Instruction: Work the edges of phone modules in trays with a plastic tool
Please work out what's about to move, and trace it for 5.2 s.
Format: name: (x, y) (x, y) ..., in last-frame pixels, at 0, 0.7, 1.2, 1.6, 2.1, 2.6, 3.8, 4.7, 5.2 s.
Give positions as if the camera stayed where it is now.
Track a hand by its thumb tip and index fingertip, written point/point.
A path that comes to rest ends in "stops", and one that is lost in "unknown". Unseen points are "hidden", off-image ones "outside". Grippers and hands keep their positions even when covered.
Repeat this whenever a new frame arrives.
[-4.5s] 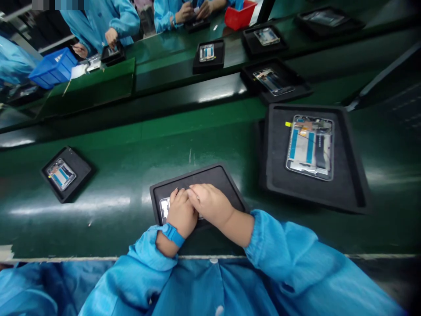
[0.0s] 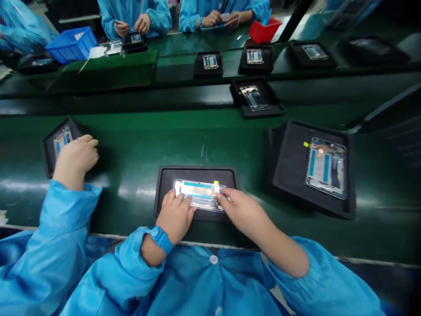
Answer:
cream plastic pry tool: hidden hidden hidden (252, 232) (239, 240) (241, 235) (234, 201) (235, 194) (228, 188)
left hand: (194, 207)/(192, 198) (194, 207)/(192, 199) (193, 207)/(192, 199) (192, 206)/(192, 200) (188, 199)/(190, 198) (213, 212)/(216, 213) (213, 206)/(215, 208) (211, 190)/(212, 184) (209, 191)/(210, 191)
right hand: (218, 193)/(215, 193) (205, 192)/(207, 187) (202, 189)/(204, 191) (216, 204)/(221, 209) (217, 211)/(220, 222) (222, 203)/(224, 208) (245, 195)/(236, 193) (251, 180)/(242, 181) (240, 170)/(233, 173)

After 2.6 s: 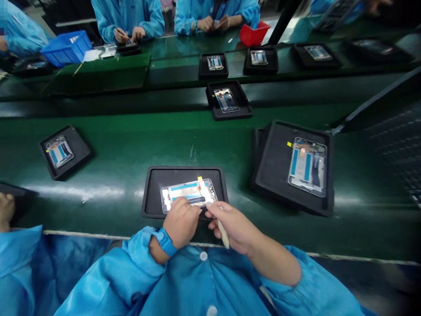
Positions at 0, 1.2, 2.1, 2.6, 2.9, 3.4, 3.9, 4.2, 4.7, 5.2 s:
cream plastic pry tool: (223, 233) (217, 201) (219, 193) (212, 187) (207, 185) (204, 185) (203, 182) (204, 185) (201, 183) (204, 184)
left hand: (197, 211)/(200, 213) (199, 205)/(201, 208) (198, 190)/(200, 184) (196, 191)/(198, 191) stops
right hand: (206, 203)/(208, 207) (227, 194)/(220, 192) (232, 180)/(226, 180) (222, 170)/(218, 173) (213, 175)/(213, 171) (208, 177)/(208, 175) (199, 178)/(196, 180) (207, 173)/(203, 178) (197, 178)/(194, 181) (210, 174)/(206, 178)

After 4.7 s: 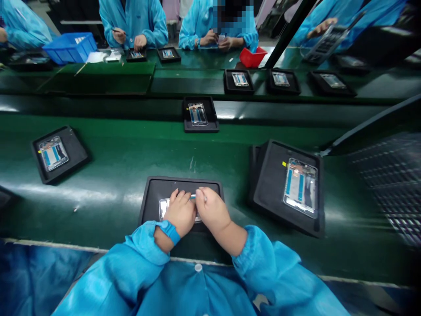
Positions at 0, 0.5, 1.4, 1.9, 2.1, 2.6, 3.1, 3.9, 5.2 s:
black tray with phone module: (182, 203) (182, 204) (181, 204) (180, 202) (181, 202) (181, 203) (181, 202) (185, 205) (102, 160)
black tray with phone module: (200, 114) (200, 114) (200, 114) (200, 114) (200, 114) (200, 114) (200, 114) (200, 114) (158, 109)
cream plastic pry tool: (201, 197) (204, 198) (202, 198) (208, 196) (207, 195) (208, 195) (205, 195) (217, 194) hidden
left hand: (193, 205)/(196, 202) (195, 203)/(196, 200) (194, 204)/(196, 201) (194, 202)/(195, 199) (195, 203)/(196, 199) (193, 204)/(196, 201) (192, 201)/(195, 200) (188, 193)/(189, 190) (143, 192)/(141, 186)
right hand: (197, 191)/(194, 194) (211, 188)/(206, 191) (206, 185)/(202, 192) (215, 185)/(212, 185) (214, 186)/(212, 184) (204, 190)/(199, 190) (213, 184)/(207, 190) (234, 181)/(228, 183) (176, 131)/(183, 131)

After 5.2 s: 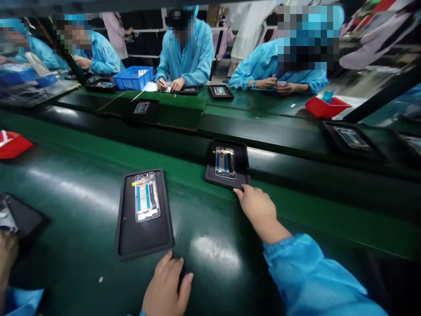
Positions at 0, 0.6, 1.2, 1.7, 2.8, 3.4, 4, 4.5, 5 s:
black tray with phone module: (228, 164) outside outside hidden outside outside outside outside hidden
left hand: (189, 278)/(184, 261) outside/(204, 286) (190, 296)/(188, 266) outside outside outside outside outside outside
right hand: (238, 189)/(244, 187) outside outside outside outside outside outside outside outside

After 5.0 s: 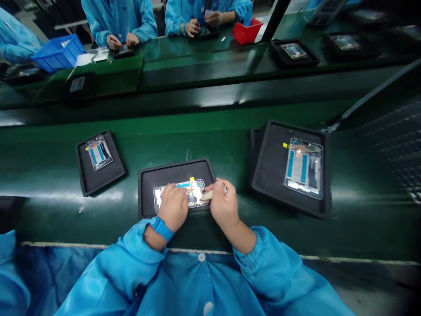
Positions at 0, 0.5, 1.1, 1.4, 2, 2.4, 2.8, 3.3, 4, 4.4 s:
black tray with phone module: (178, 189) (179, 182) (170, 183) (170, 182) (170, 183) (169, 183) (169, 183) (169, 186) (168, 192) (171, 198)
cream plastic pry tool: (208, 195) (206, 194) (200, 185) (201, 185) (197, 185) (197, 185) (197, 186) (193, 187) (198, 183) (225, 192)
left hand: (188, 193)/(190, 194) (188, 192)/(187, 194) (189, 192)/(192, 187) (189, 192)/(192, 189) (186, 194)/(191, 189) (186, 194)/(191, 189) (186, 195)/(191, 189) (187, 194)/(190, 188) (176, 185)/(179, 177) (156, 179)/(150, 168)
right hand: (216, 183)/(215, 181) (209, 182)/(207, 180) (205, 172)/(205, 171) (205, 172)/(205, 171) (203, 174)/(202, 172) (202, 175)/(202, 174) (202, 175)/(201, 174) (188, 178)/(187, 180) (204, 165)/(202, 170) (230, 171)/(229, 175)

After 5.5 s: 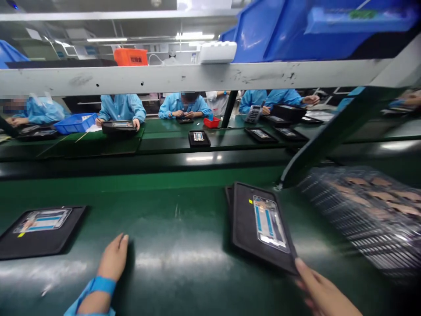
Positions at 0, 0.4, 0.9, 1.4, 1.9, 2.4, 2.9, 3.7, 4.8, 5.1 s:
black tray with phone module: hidden (256, 221) (245, 220) (177, 253) stops
cream plastic pry tool: hidden (297, 300) (285, 294) outside (212, 284) (198, 265) (214, 288) (216, 291) (205, 266) (200, 265)
left hand: (126, 237)/(124, 235) (193, 262)/(194, 255) (197, 268)/(196, 260) (152, 255)/(157, 251) (145, 258)/(144, 249) (166, 272)/(166, 260) (188, 276)/(189, 279) (188, 274)/(190, 277) stops

